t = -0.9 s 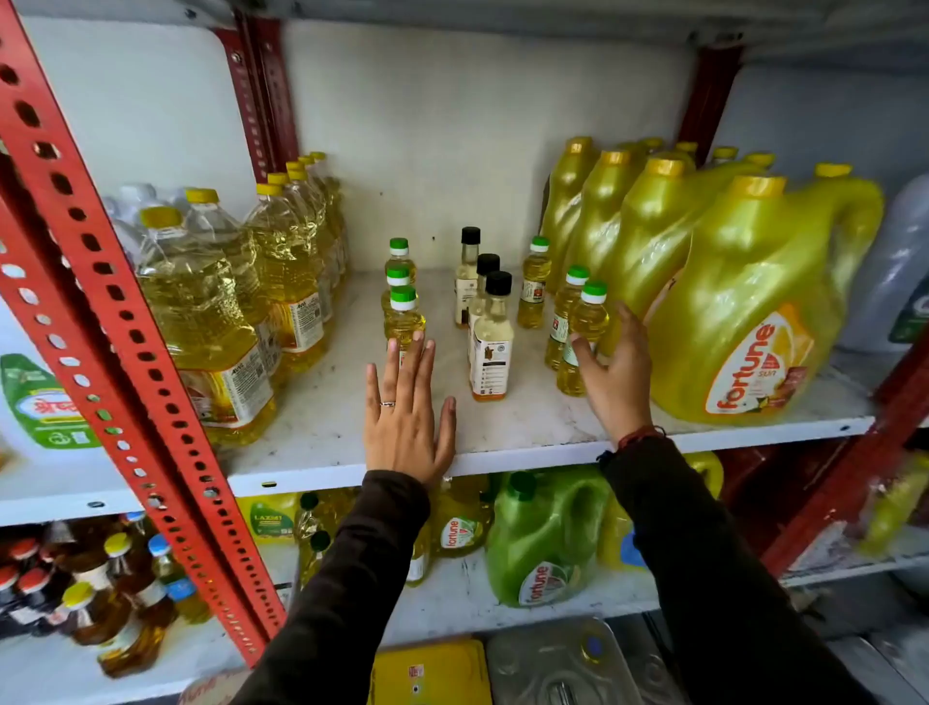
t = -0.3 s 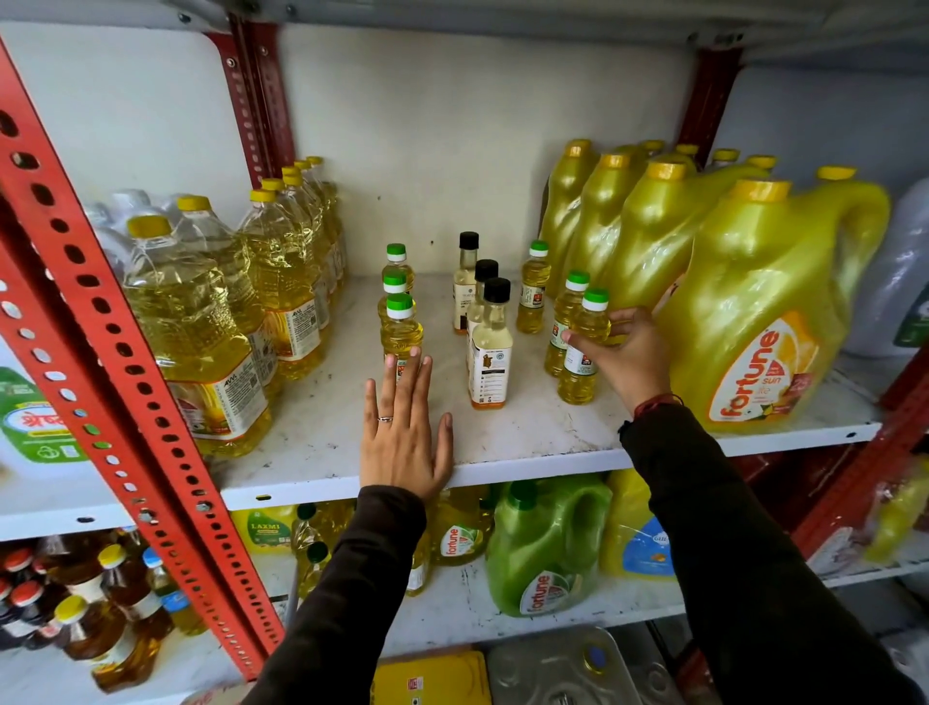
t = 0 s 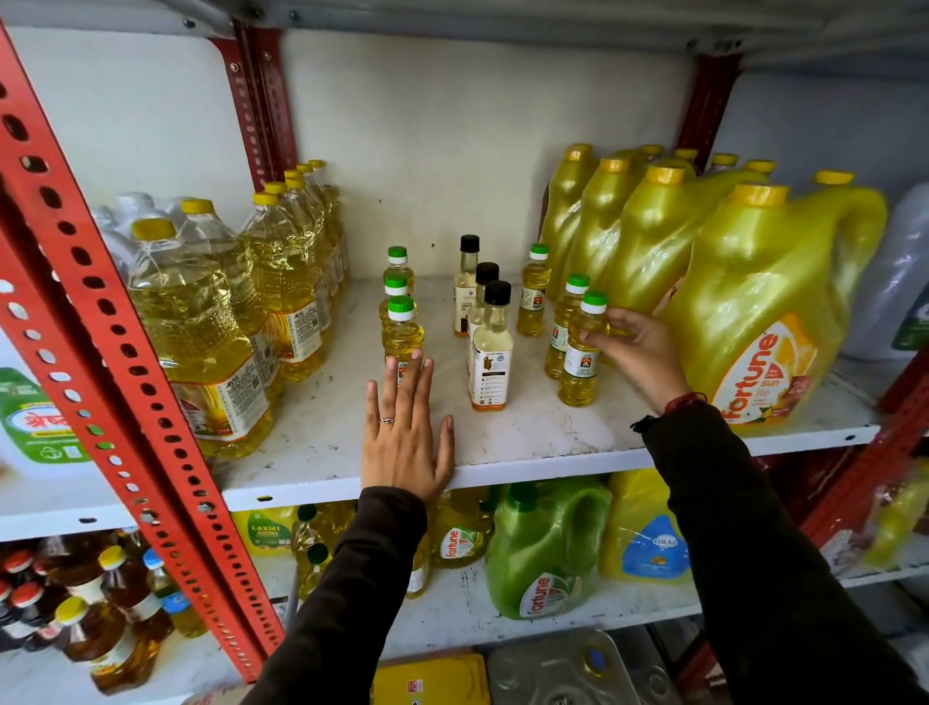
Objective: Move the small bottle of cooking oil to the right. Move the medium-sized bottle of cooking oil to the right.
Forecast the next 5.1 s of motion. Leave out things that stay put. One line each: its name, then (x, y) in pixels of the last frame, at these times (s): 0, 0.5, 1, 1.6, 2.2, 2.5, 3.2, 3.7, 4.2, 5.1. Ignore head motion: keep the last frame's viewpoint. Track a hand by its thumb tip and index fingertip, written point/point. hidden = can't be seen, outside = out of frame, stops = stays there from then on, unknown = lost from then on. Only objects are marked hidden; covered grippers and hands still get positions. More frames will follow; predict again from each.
small green-capped oil bottle: (584, 352) (586, 354) (583, 357) (621, 390) (611, 389) stops
black-capped oil bottle with white label: (491, 350) (491, 350) (491, 350) (491, 350) (491, 350) (489, 352) (489, 352) (496, 380) (510, 396) (504, 401)
right hand: (581, 335)/(598, 313) (577, 331)/(601, 309) (570, 337)/(599, 320) (609, 369)/(636, 348) (568, 316)/(593, 279) (488, 331)/(501, 313) (485, 332)/(504, 314) (490, 354)/(514, 334) (504, 367)/(532, 346) (497, 377)/(534, 344)

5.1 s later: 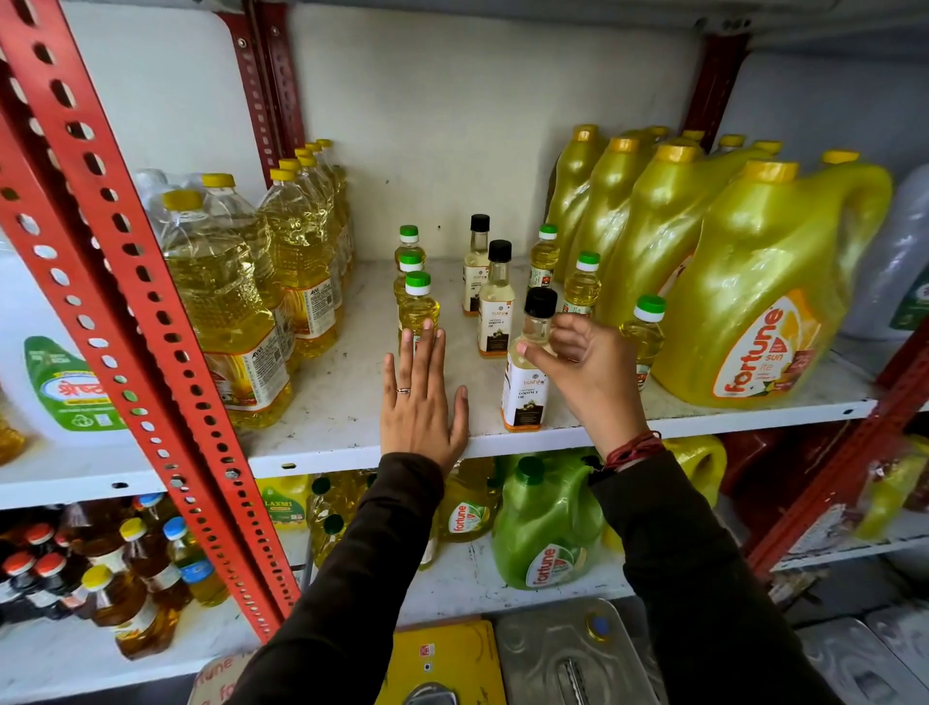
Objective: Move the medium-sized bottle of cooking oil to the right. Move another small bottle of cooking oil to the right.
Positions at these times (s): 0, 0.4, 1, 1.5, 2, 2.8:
black-capped oil bottle with white label: (528, 365) (491, 352) stops
small green-capped oil bottle: (418, 317) (418, 317) (415, 336) (411, 338) (409, 340) (417, 375)
left hand: (460, 385)/(431, 328) (369, 383)/(332, 332) stops
right hand: (515, 348)/(548, 317) (469, 303)/(488, 265) (395, 326)/(427, 303) (402, 318)/(421, 294) (393, 323)/(415, 300) (405, 360)/(420, 327)

